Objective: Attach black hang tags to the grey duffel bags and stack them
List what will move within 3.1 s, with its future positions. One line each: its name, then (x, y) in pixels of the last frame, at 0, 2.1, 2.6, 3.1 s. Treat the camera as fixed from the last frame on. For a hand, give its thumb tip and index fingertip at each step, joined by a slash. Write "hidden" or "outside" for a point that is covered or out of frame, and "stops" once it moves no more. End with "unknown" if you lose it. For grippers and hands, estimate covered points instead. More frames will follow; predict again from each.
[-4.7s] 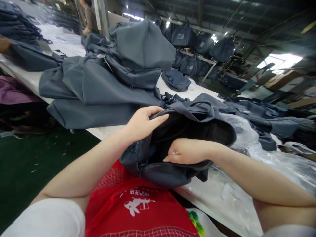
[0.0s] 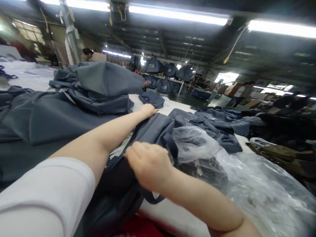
grey duffel bag: (133, 168) (125, 135) stops
right hand: (127, 159)/(132, 162) (142, 209)/(139, 205) (149, 183)/(147, 182) (194, 154)/(194, 151)

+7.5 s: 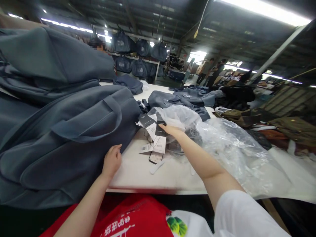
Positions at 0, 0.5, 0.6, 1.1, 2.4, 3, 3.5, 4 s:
black and white hang tag set: (154, 129) (158, 149) (155, 152) (146, 165) (140, 170) (140, 170) (140, 171) (137, 173)
bunch of hang tags: (145, 115) (150, 130) stops
crumpled white tissue: hidden (129, 173) (129, 174) (133, 182) (131, 186) (127, 179) (114, 177) hidden
left hand: (118, 151)/(122, 146) (135, 167)/(136, 156) (143, 166)/(141, 155) (143, 163)/(143, 166) (139, 168)/(139, 169) (137, 162)/(133, 168) (127, 159)/(125, 164) (130, 167)/(129, 149)

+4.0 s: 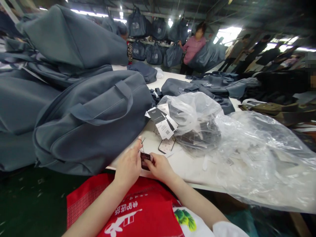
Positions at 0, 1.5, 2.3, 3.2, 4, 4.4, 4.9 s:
grey duffel bag: (93, 122) (90, 124) (84, 125) (94, 129) (91, 128) (86, 128) (77, 133)
black and white hang tag set: (146, 160) (38, 163) (41, 137) (81, 122) (93, 120) (90, 126) (81, 126)
crumpled white tissue: hidden hidden hidden hidden (61, 120) (56, 130) (53, 132)
left hand: (139, 154)/(139, 137) (31, 122)/(47, 127) (75, 122)/(76, 98) (62, 92)/(68, 102) (63, 99)/(70, 112) (63, 102)/(72, 118) (61, 103)/(72, 117)
right hand: (147, 160)/(149, 164) (105, 113)/(108, 111) (78, 98)/(69, 98) (85, 93)/(75, 96) (51, 163)/(55, 123) (65, 184)/(51, 156) (86, 123)/(92, 120)

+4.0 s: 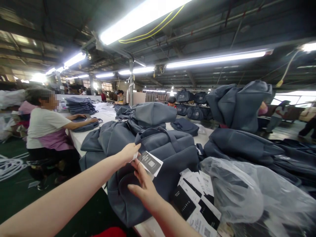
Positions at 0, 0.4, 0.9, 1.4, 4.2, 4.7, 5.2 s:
grey duffel bag: (151, 170) (151, 170) (148, 172) (150, 171) hidden (118, 151) (144, 95)
black and white hang tag set: (151, 163) (149, 168) (147, 167) (148, 178) hidden (32, 200) hidden
crumpled white tissue: (134, 157) (131, 163) (131, 165) (130, 160) hidden hidden hidden
right hand: (127, 188)/(135, 159) (125, 214)/(126, 182) (149, 165)/(151, 163) (151, 179)/(152, 176) unknown

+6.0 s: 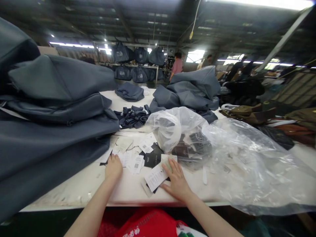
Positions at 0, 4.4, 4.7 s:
bunch of hang tags: (146, 163) (129, 139) (129, 139)
grey duffel bag: (49, 135) (37, 158) (46, 160)
right hand: (162, 184)/(162, 165) (80, 137)/(65, 135) (93, 123)/(82, 126)

